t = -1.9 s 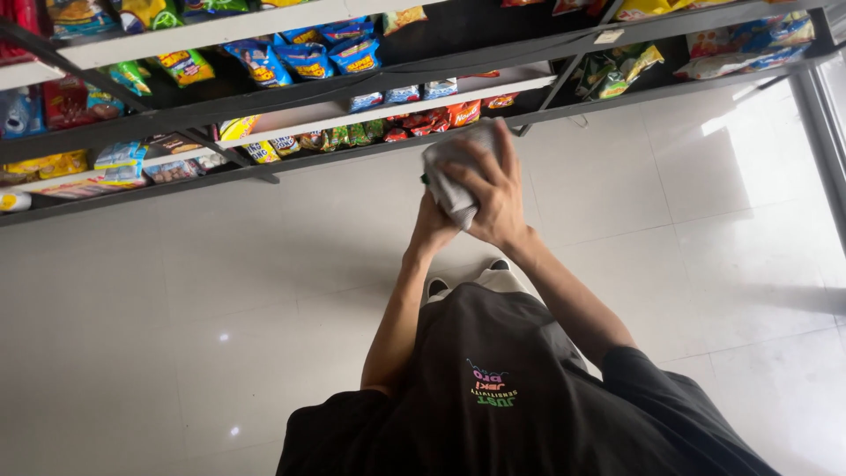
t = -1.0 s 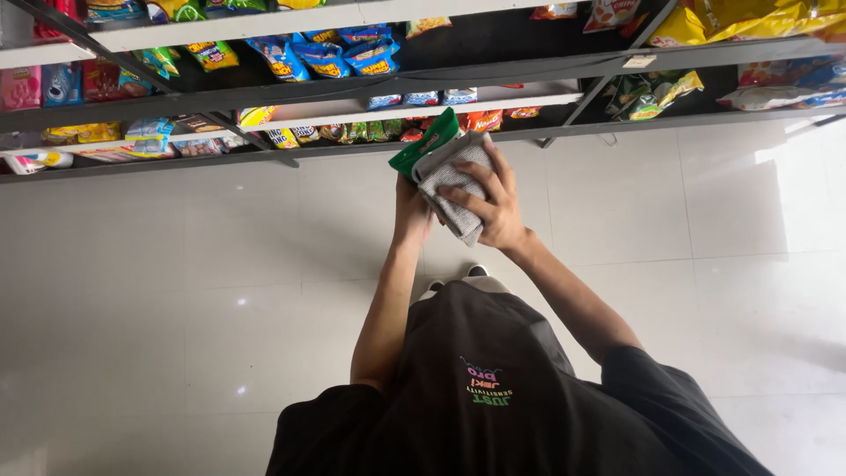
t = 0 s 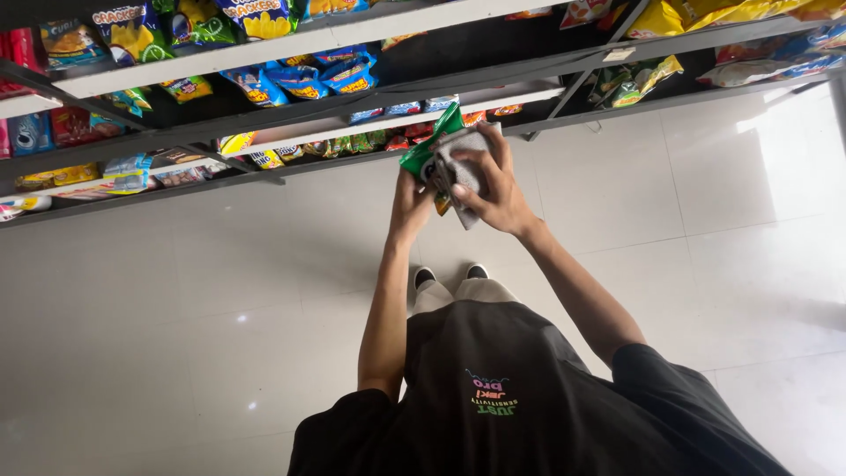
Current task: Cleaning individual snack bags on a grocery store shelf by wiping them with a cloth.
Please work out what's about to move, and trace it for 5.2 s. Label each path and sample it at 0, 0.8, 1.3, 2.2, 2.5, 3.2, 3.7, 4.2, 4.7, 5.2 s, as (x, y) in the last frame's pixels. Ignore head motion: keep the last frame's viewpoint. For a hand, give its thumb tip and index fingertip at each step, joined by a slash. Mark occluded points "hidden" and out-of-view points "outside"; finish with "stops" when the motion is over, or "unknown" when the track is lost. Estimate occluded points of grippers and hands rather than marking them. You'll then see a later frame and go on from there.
gray cleaning cloth: (465, 169) (480, 149) (483, 141) (499, 71) (487, 33) (488, 37) (488, 60) (498, 82) (491, 110) (500, 110)
green Chippy snack bag: (431, 153) (440, 189) (441, 141) outside outside outside stops
green Chippy snack bag: hidden outside outside outside outside outside outside outside (465, 82) (482, 92)
left hand: (434, 180)/(426, 159) (457, 194)/(454, 167) (461, 159)/(446, 133) outside outside outside outside (363, 25)/(365, 29) (450, 123)/(417, 102) (499, 155)/(480, 110)
right hand: (451, 192)/(452, 155) (457, 163)/(472, 126) (459, 158)/(478, 119) (488, 78)/outside (480, 39)/outside (483, 44)/outside (476, 64)/outside (485, 84)/(492, 30) (467, 139)/(488, 63) (475, 154)/(487, 103)

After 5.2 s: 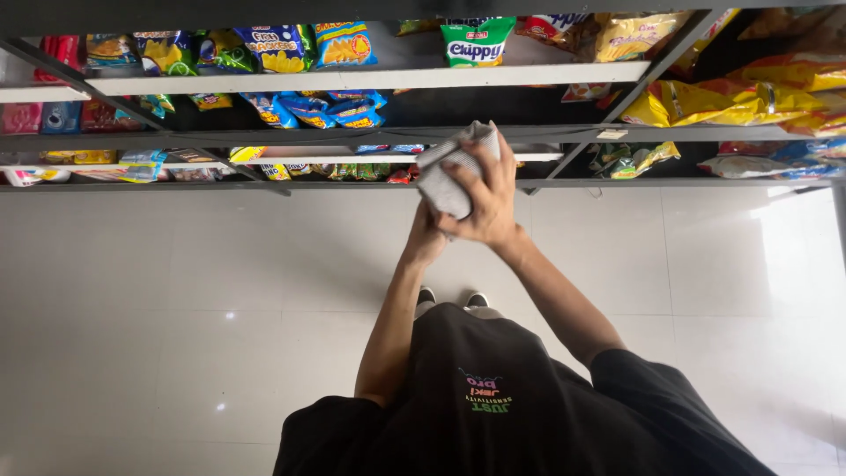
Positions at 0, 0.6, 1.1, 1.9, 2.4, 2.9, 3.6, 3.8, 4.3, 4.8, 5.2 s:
gray cleaning cloth: (455, 172) (492, 168) (459, 162) (402, 223) (390, 197) (447, 166) (417, 196) (384, 228) (393, 239) (390, 251) (412, 248)
green Chippy snack bag: (428, 158) (443, 175) (402, 226) (291, 282) (297, 277) (307, 241) (318, 254) (331, 204) (292, 231) (290, 243) (332, 247)
left hand: (461, 207)/(447, 164) (479, 219)/(460, 176) (449, 237)/(433, 196) (378, 256)/(363, 224) (343, 226)/(367, 202) (337, 225)/(366, 195) (346, 187)/(405, 183) (371, 194)/(381, 169) (370, 189)/(364, 156) (371, 238)/(353, 182) (407, 238)/(389, 210)
right hand: (429, 207)/(442, 164) (468, 205)/(489, 162) (443, 175)/(455, 148) (384, 245)/(402, 208) (372, 222)/(386, 194) (434, 186)/(452, 157) (406, 213)/(422, 186) (367, 256)/(374, 223) (378, 254)/(387, 223) (374, 263)/(382, 233) (393, 257)/(408, 224)

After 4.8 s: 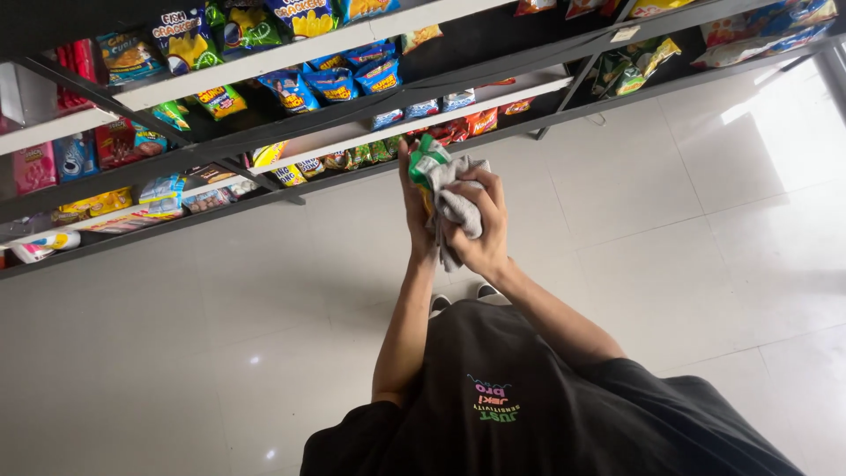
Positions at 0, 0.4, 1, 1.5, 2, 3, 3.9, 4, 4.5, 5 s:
gray cleaning cloth: (457, 205) (485, 192) (516, 123) (477, 135) (465, 76) (484, 119) (553, 24) (558, 7) (512, 4) outside
green Chippy snack bag: outside outside outside outside outside outside outside (509, 10) (468, 97) (466, 85)
green Chippy snack bag: (427, 169) (436, 190) (463, 121) (487, 36) outside outside stops
left hand: (432, 198)/(394, 149) (459, 196)/(430, 175) (444, 140)/(436, 132) (460, 73)/(446, 69) (417, 15)/(405, 4) outside (483, 10)/(476, 10) (501, 42)/(488, 25) (459, 59)/(467, 38) (439, 67)/(449, 36)
right hand: (443, 221)/(446, 188) (468, 206)/(476, 169) (483, 144)/(521, 89) (475, 155)/(459, 97) (458, 104)/(453, 36) (474, 139)/(478, 87) (518, 50)/outside (518, 37)/outside (489, 36)/outside outside

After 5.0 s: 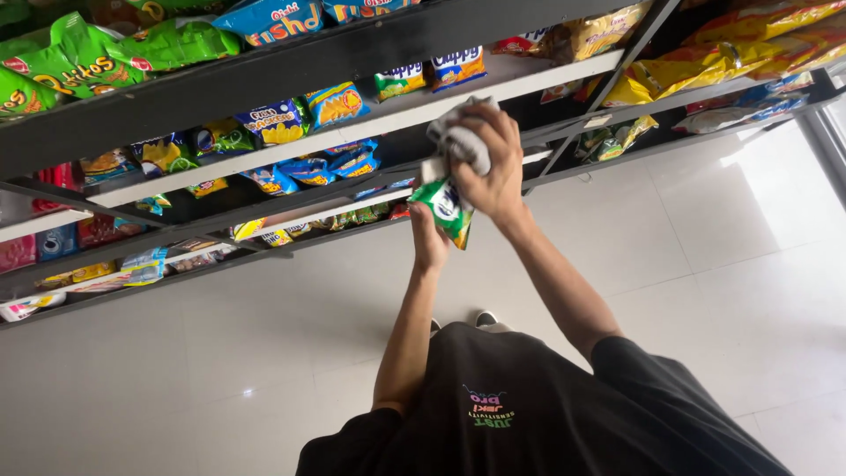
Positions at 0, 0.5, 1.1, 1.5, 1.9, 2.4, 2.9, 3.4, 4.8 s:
gray cleaning cloth: (461, 138) (515, 165) (478, 167) (464, 208) (505, 173) (496, 241) (487, 246) (490, 238) (519, 190)
green Chippy snack bag: (444, 205) (458, 178) (448, 211) (442, 174) (472, 217) (439, 184) (435, 199) (426, 158) (450, 176)
left hand: (413, 207)/(426, 168) (446, 174)/(422, 153) (435, 200)/(445, 174) (434, 182)/(452, 153) (461, 209)/(465, 181) (443, 203)/(427, 186) (444, 227)/(419, 188) (409, 186)/(396, 178) (431, 206)/(418, 173)
right hand: (449, 156)/(449, 124) (510, 156)/(499, 139) (464, 176)/(470, 148) (451, 220)/(456, 187) (490, 177)/(496, 156) (487, 245)/(470, 211) (479, 253)/(461, 215) (484, 245)/(463, 200) (516, 193)/(489, 149)

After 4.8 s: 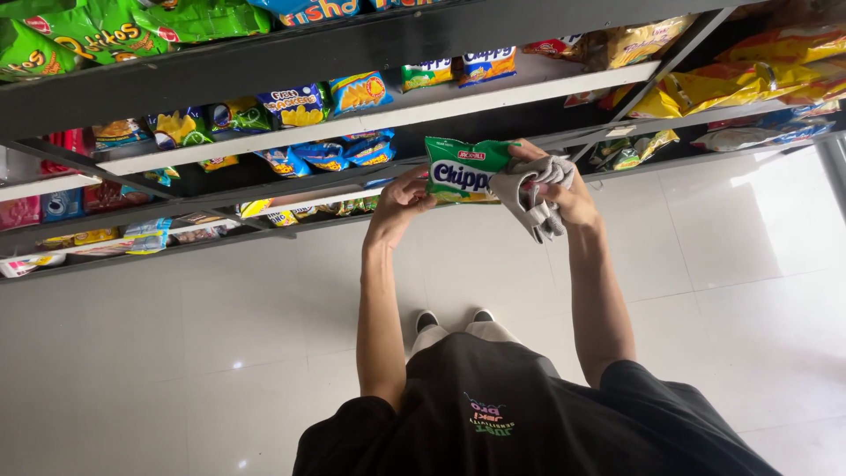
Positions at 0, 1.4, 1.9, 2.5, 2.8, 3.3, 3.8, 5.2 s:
gray cleaning cloth: (533, 193) (448, 113) (439, 111) (466, 160) (473, 168) (479, 179) (465, 177) (395, 281)
green Chippy snack bag: (465, 172) (428, 22) (425, 26) (431, 53) stops
blue Mr. Chips snack bag: (358, 93) (358, 93) (358, 93) (340, 39) (340, 37) (366, 54) (439, 168) (315, 338)
left hand: (441, 201)/(430, 166) (410, 46)/(399, 35) (400, 58)/(395, 56) (324, 75)/(323, 84) (323, 74)/(327, 81) (339, 100)/(342, 98) (426, 208)/(417, 208) (354, 275)/(381, 232)
right hand: (530, 196)/(506, 148) (445, 109)/(437, 67) (430, 109)/(431, 59) (460, 162)/(459, 107) (466, 172)/(463, 123) (471, 179)/(463, 129) (449, 180)/(457, 141) (371, 315)/(375, 271)

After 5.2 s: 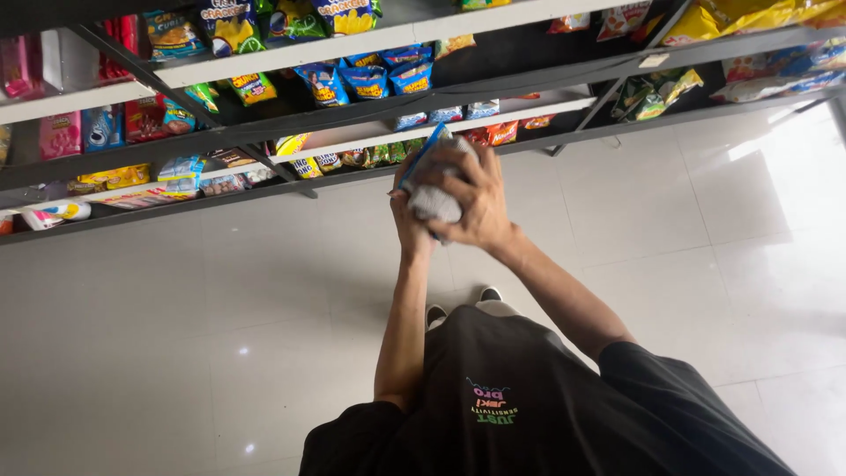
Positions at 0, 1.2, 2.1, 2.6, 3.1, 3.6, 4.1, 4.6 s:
gray cleaning cloth: (440, 188) (471, 167) (503, 140) (481, 132) (473, 137) (450, 178) (473, 174) (485, 124)
blue Mr. Chips snack bag: (423, 152) (429, 128) (464, 136) (451, 178) (459, 186) (442, 134) (430, 153) (458, 189)
left hand: (393, 188)/(417, 149) (384, 160)/(418, 134) (443, 135)/(447, 116) (440, 158)/(450, 133) (445, 159)/(436, 119) (407, 164)/(413, 120) (395, 162)/(407, 117) (434, 177)/(443, 147)
right hand: (416, 222)/(417, 180) (450, 204)/(452, 157) (483, 153)/(488, 123) (460, 138)/(466, 90) (449, 151)/(454, 112) (428, 226)/(421, 169) (449, 193)/(454, 153) (464, 136)/(466, 114)

